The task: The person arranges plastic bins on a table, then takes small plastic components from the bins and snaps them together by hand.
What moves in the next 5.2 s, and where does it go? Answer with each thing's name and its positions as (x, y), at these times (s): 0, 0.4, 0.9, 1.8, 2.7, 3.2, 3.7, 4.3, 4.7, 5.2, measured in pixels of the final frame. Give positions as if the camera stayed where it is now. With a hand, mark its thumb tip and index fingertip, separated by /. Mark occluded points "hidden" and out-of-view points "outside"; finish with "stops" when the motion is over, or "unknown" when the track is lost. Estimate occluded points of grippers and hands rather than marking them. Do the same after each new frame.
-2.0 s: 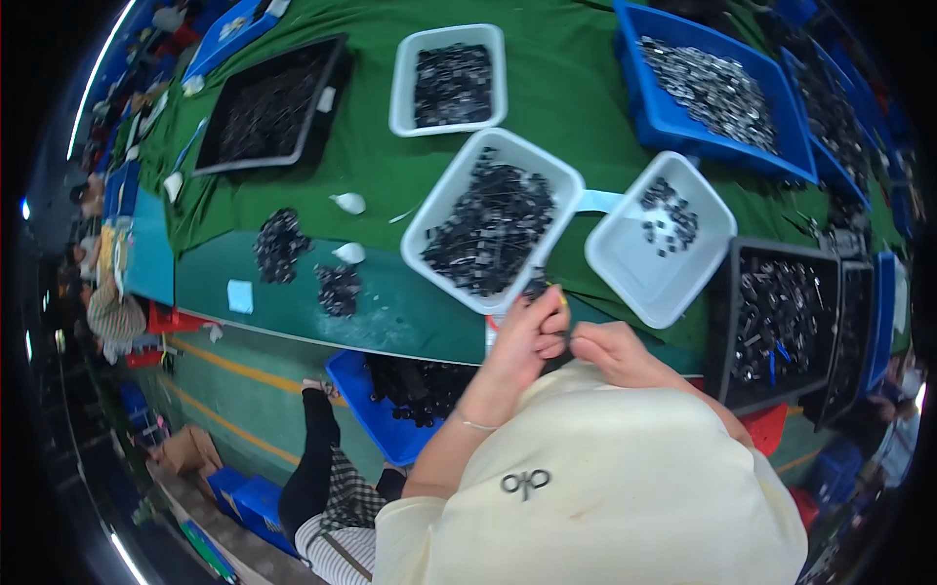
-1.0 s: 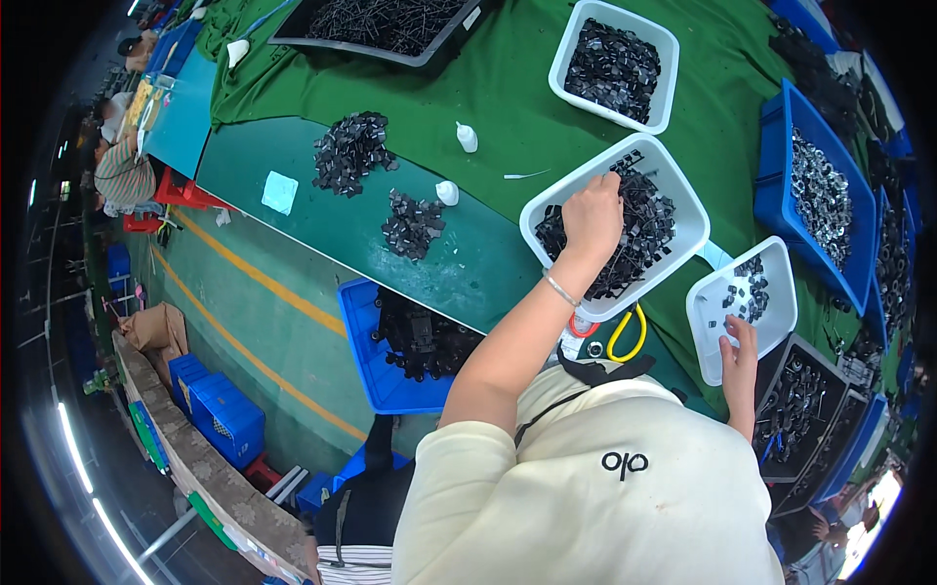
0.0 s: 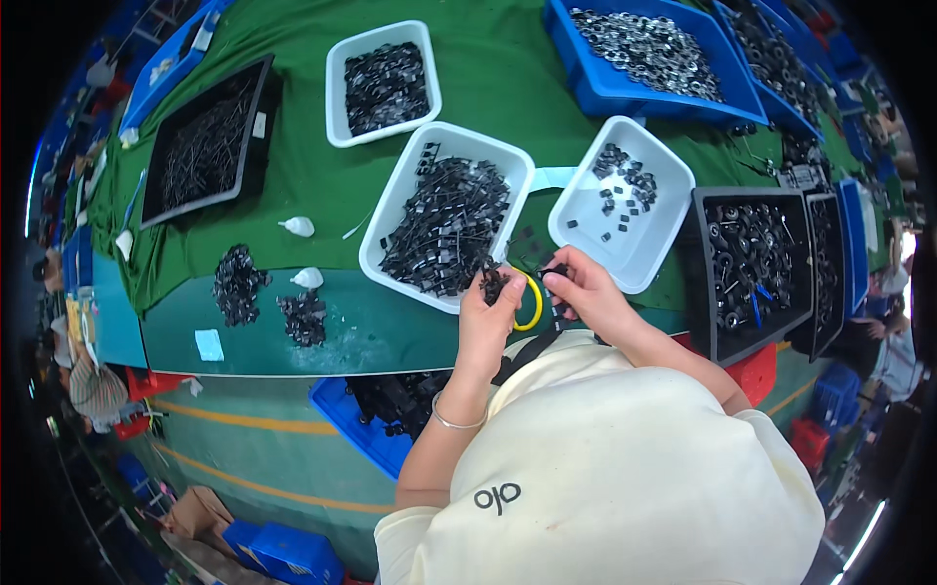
bunch of black plastic parts on sprues: (495, 282) (469, 286) (519, 286) (541, 277) (548, 250) (551, 225) (546, 233) (526, 206) (571, 230) (496, 190)
left hand: (521, 280)/(518, 281) (500, 279)/(490, 280) (533, 289)/(525, 291) (561, 284)/(557, 289) (537, 229)/(540, 245) (563, 223)/(553, 233) (549, 236)/(545, 243) (533, 174)/(531, 188) (577, 228)/(570, 238) (490, 186)/(494, 185)
right hand: (548, 278)/(548, 274) (557, 315)/(548, 298) (576, 271)/(582, 269) (564, 276)/(580, 280) (567, 349)/(581, 354) (586, 268)/(580, 259) (563, 270)/(547, 271) (589, 258)/(570, 273) (576, 265)/(566, 271) (588, 271)/(573, 277)

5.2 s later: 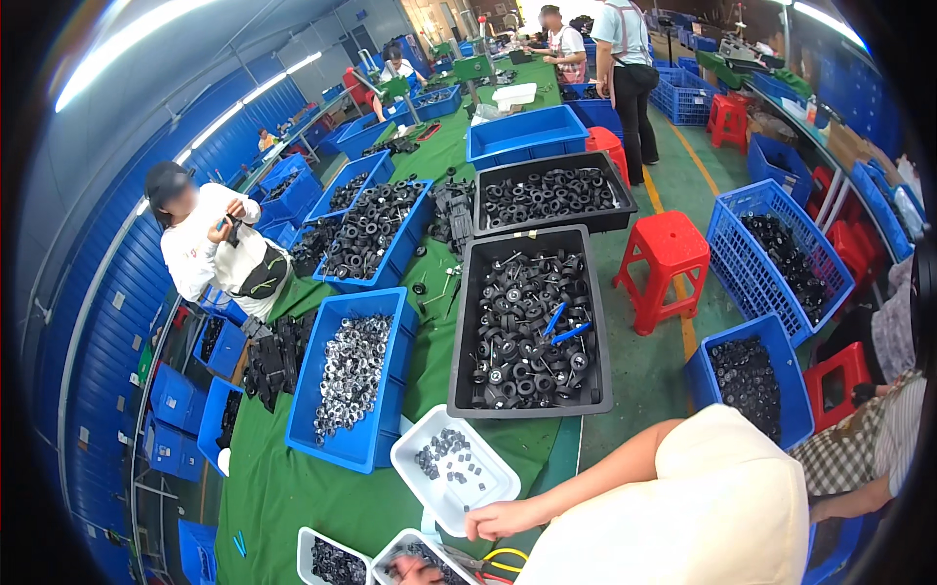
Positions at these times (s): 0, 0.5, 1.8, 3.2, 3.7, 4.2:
bunch of black plastic parts on sprues: (416, 563) (464, 538) (449, 558) outside outside hidden
left hand: (410, 567)/(414, 561) (474, 532)/(475, 533) (449, 549)/(461, 542) outside outside outside
right hand: (477, 537)/(482, 544) (475, 536)/(481, 535) (477, 499)/(485, 509) (463, 477)/(452, 469) (498, 503)/(489, 500) (510, 518)/(501, 513)

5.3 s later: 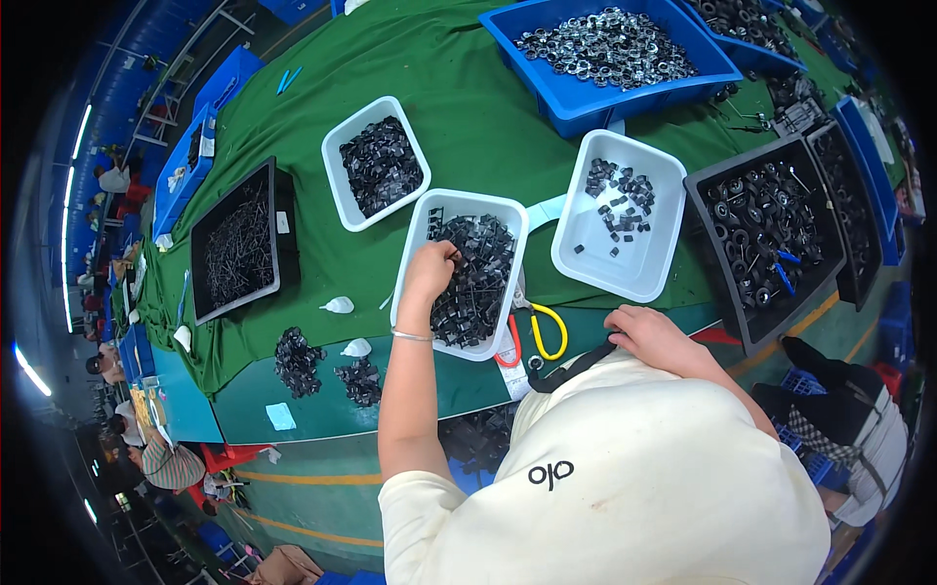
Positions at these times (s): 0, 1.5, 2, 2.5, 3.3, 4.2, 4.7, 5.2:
bunch of black plastic parts on sprues: hidden (424, 273) (414, 270) (434, 269) (456, 279) (504, 286) (521, 287) (509, 290)
left hand: (447, 263)/(451, 253) (424, 287)/(433, 266) (411, 267)/(420, 254) (423, 277)/(430, 265) (466, 282)/(457, 277) (496, 281)/(490, 282) (507, 284)/(500, 285) (494, 289)/(489, 289)

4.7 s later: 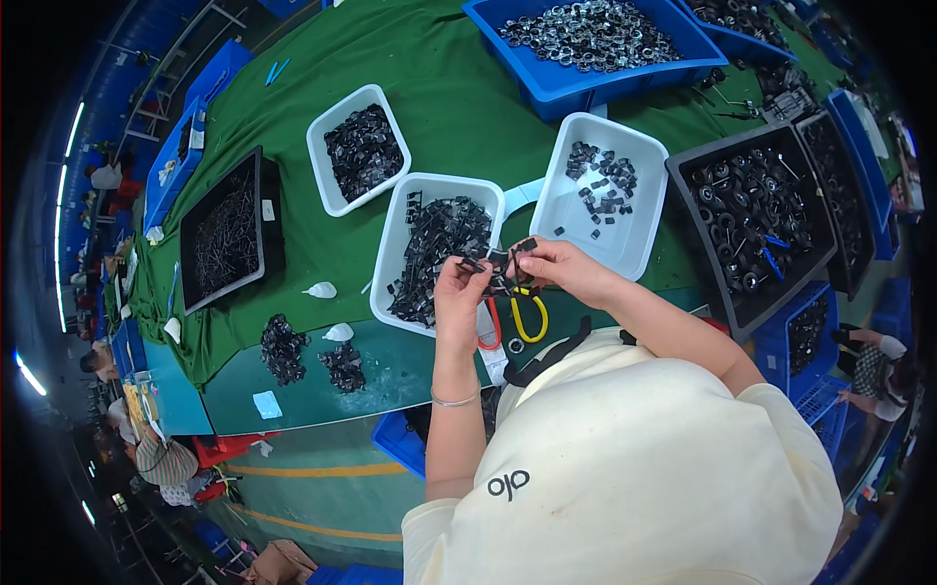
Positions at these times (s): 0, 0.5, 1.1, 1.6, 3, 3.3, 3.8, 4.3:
bunch of black plastic parts on sprues: (499, 268) (487, 272) (532, 268) (538, 269) (596, 360) (553, 372) (565, 324) (589, 339)
left hand: (485, 265)/(478, 266) (473, 270)/(468, 271) (530, 274)/(528, 271) (547, 289)/(537, 269) (590, 383)/(578, 379) (548, 390)/(541, 380) (562, 328)/(556, 331) (592, 346)/(579, 347)
right hand: (522, 263)/(513, 274) (553, 232)/(540, 239) (542, 266)/(536, 265) (544, 274)/(547, 274) (613, 368)/(619, 364) (667, 308)/(693, 322) (588, 300)/(581, 290) (601, 347)/(598, 351)

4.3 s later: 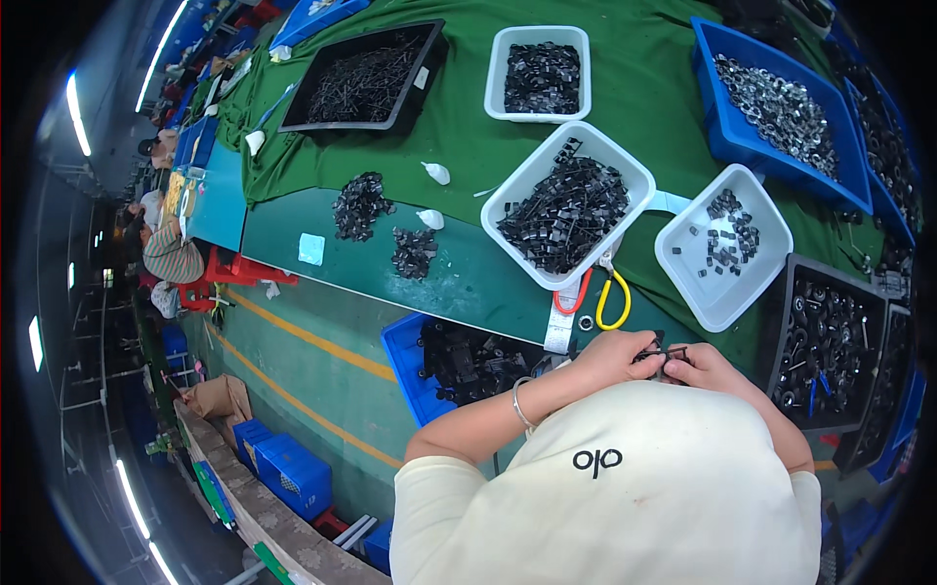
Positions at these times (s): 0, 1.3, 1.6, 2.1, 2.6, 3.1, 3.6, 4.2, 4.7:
bunch of black plastic parts on sprues: (659, 354) (641, 372) (595, 382) (625, 323) (636, 347) (590, 367) (620, 329) (610, 331) (631, 386)
left hand: (659, 361)/(645, 356) (637, 380)/(620, 383) (586, 365)/(591, 382) (619, 322)/(629, 332) (640, 330)/(635, 342) (604, 350)/(597, 379) (613, 323)/(618, 306) (628, 336)/(619, 324) (642, 398)/(627, 384)
right hand: (666, 366)/(658, 369) (664, 381)/(667, 384) (761, 335)/(760, 347) (642, 330)/(639, 324) (644, 348)/(656, 348) (729, 401)/(725, 414) (626, 352)/(636, 358) (625, 347)/(633, 354) (663, 390)/(656, 394)

